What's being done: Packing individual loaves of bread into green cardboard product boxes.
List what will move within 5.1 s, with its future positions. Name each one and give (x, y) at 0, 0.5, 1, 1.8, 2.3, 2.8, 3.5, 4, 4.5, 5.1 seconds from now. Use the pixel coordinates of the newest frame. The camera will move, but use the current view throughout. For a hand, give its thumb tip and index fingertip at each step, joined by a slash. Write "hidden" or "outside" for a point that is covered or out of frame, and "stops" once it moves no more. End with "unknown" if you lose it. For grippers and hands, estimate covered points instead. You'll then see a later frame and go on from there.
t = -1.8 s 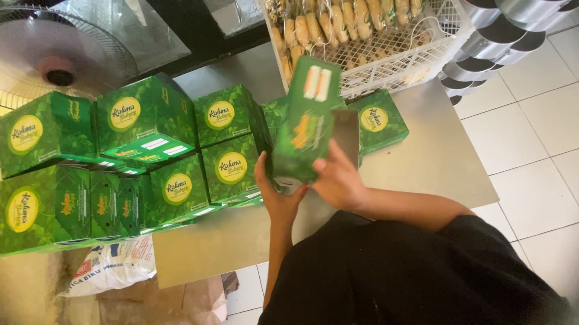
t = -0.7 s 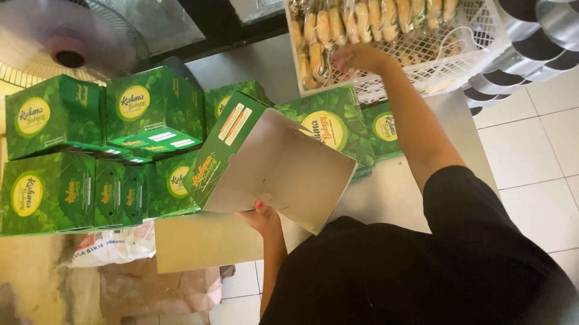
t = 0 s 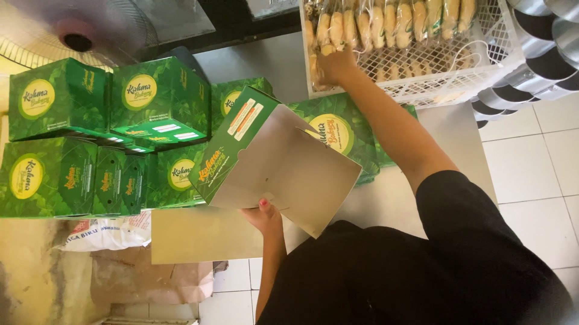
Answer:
green bakery box: (279, 161) (285, 156) (302, 139) (345, 161) (346, 166) (346, 166) (306, 170) (144, 108) (127, 96) (134, 102)
plastic-wrapped bread loaf: (324, 61) (328, 52) (401, 142) (344, 177) hidden hidden hidden hidden hidden hidden
left hand: (264, 202)/(249, 188) (267, 193)/(246, 178) (278, 165)/(247, 143) (298, 188)/(284, 147) (294, 181)/(302, 164) (318, 199)/(301, 175) (274, 188)/(258, 175) (112, 130)/(121, 117) (90, 116)/(107, 112) (128, 135)/(111, 148)
right hand: (321, 72)/(322, 58) (338, 35)/(336, 33) (402, 143)/(401, 147) (388, 128)/(384, 110) (383, 141)/(380, 130) (396, 153)/(387, 139) (334, 206)/(334, 194) (349, 193)/(346, 181) (375, 187)/(375, 176) (390, 168)/(397, 154)

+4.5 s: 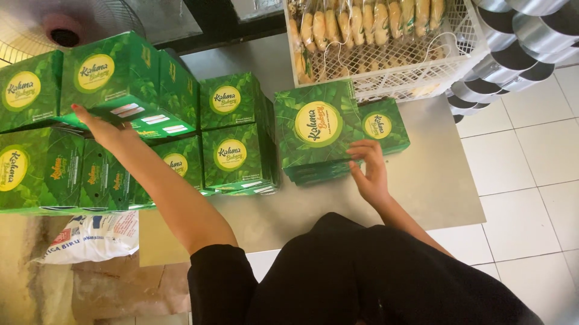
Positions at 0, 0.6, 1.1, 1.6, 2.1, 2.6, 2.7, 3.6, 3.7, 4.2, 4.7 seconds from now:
small green bakery box: (381, 126) (381, 126) (381, 126) (382, 123) (432, 91) (420, 147) (395, 161) (335, 121) (328, 120) (282, 126) (246, 127)
left hand: (72, 107)/(90, 107) (109, 123)/(93, 138) (291, 146)/(279, 137) (291, 145)/(280, 138) (290, 146)/(274, 137) (342, 172)/(327, 128) (347, 198)/(342, 136) (312, 159)/(289, 119) (307, 158)/(285, 122) (272, 164)/(246, 132) (203, 154)/(174, 144)
right hand: (351, 164)/(350, 153) (366, 148)/(371, 134) (374, 141)/(367, 133) (400, 131)/(407, 133) (464, 119)/(471, 118) (439, 126)/(417, 135) (425, 134)/(408, 143) (373, 153)/(379, 138) (356, 160)/(359, 145) (366, 107)/(373, 94) (293, 59)/(289, 50)

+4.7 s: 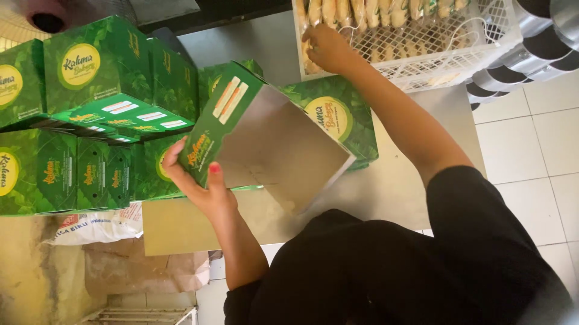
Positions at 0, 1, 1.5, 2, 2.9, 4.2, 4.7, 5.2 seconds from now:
small green bakery box: (267, 140) (252, 136) (261, 132) (292, 99) (337, 112) (335, 130) (324, 134) (188, 159)
plastic-wrapped bread loaf: (315, 14) (310, 12) (317, 8) (378, 31) (337, 142) hidden hidden hidden
left hand: (215, 157)/(183, 146) (211, 152)/(177, 138) (216, 146)/(182, 132) (236, 95)/(207, 76) (310, 78)/(273, 30) (288, 130)/(277, 111) (288, 151)/(277, 136) (161, 182)/(166, 172)
right hand: (309, 46)/(306, 36) (313, 38)/(301, 29) (311, 28)/(311, 28) outside (347, 130)/(344, 117) (381, 138)/(376, 116) (369, 144)/(363, 126) (371, 141)/(383, 116)

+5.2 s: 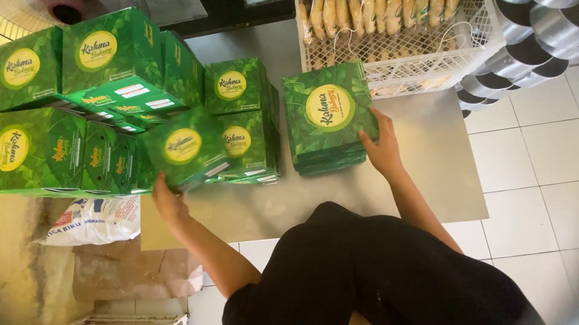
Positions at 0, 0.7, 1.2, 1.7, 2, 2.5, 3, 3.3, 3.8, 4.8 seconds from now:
small green bakery box: (186, 150) (159, 144) stops
large green bakery box: (329, 108) (329, 108) (329, 108) (335, 111) (341, 111) (346, 111) (348, 109) (347, 111) (352, 110) (355, 112)
left hand: (159, 174)/(165, 166) (122, 188)/(128, 194) (135, 198)/(129, 204) (293, 143)/(286, 136) (291, 144)/(286, 138) (277, 141)/(281, 136) (277, 138)/(285, 131) (274, 139)/(282, 134) (270, 139)/(278, 134) (278, 142)/(281, 138)
right hand: (361, 133)/(372, 108) (363, 133)/(375, 108) (367, 130)/(377, 120) (377, 136)/(375, 131) (378, 134)/(378, 126) (372, 139)/(370, 128) (372, 140)/(378, 124) (377, 140)/(373, 129) (379, 144)/(372, 130) (388, 139)/(375, 128)

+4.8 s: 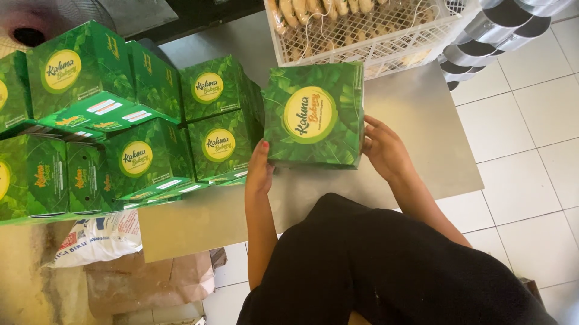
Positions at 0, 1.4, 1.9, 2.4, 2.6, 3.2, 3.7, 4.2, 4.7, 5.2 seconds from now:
large green bakery box: (312, 115) (302, 112) (294, 102) (290, 106) (290, 103) (293, 95) (292, 98) (299, 102) (319, 132) (316, 136)
plastic-wrapped bread loaf: outside outside outside outside outside (399, 26) (317, 134) (321, 144) hidden hidden
left hand: (263, 144)/(266, 140) (279, 150)/(253, 126) (269, 142)/(253, 127) (268, 140)/(256, 129) (268, 141)/(255, 127) (273, 136)/(255, 118) (274, 138)/(253, 117) (275, 137)/(258, 120) (266, 147)/(255, 124) (273, 149)/(256, 137)
right hand: (371, 128)/(358, 117) (320, 79)/(314, 46) outside outside outside outside (351, 127)/(350, 128) (348, 115)/(356, 102) (362, 103)/(361, 92) (362, 108)/(353, 100)

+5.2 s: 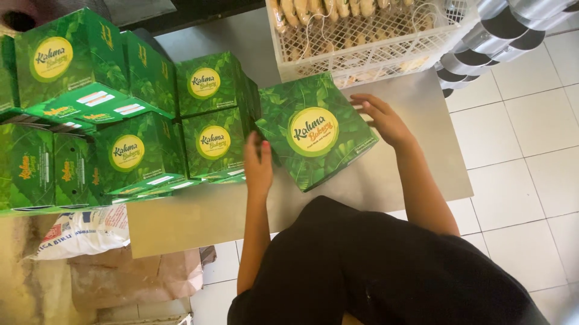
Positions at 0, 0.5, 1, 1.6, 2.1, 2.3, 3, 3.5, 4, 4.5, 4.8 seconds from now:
large green bakery box: (314, 132) (322, 122) (421, 110) (415, 89) (423, 89) stops
large green bakery box: (279, 97) (279, 97) (279, 97) (279, 97) (279, 97) (306, 109) (319, 120) (320, 126) (321, 127) (331, 117) (344, 126)
left hand: (269, 144)/(252, 131) (279, 146)/(270, 134) (285, 148)/(281, 139) (284, 148)/(281, 139) (289, 148)/(269, 133) (289, 147)/(267, 133) (287, 150)/(284, 146) (286, 151)/(280, 147) (289, 152)/(281, 147) (279, 150)/(280, 140) (310, 167)/(283, 132)
right hand: (361, 107)/(352, 99) (368, 114)/(358, 109) (454, 114)/(455, 113) (437, 94)/(456, 86) (369, 113)/(366, 104) (341, 129)/(346, 118) (357, 133)/(361, 127) (355, 143)/(365, 127) (360, 146)/(367, 126) (363, 124)/(351, 120) (348, 121)/(340, 110)

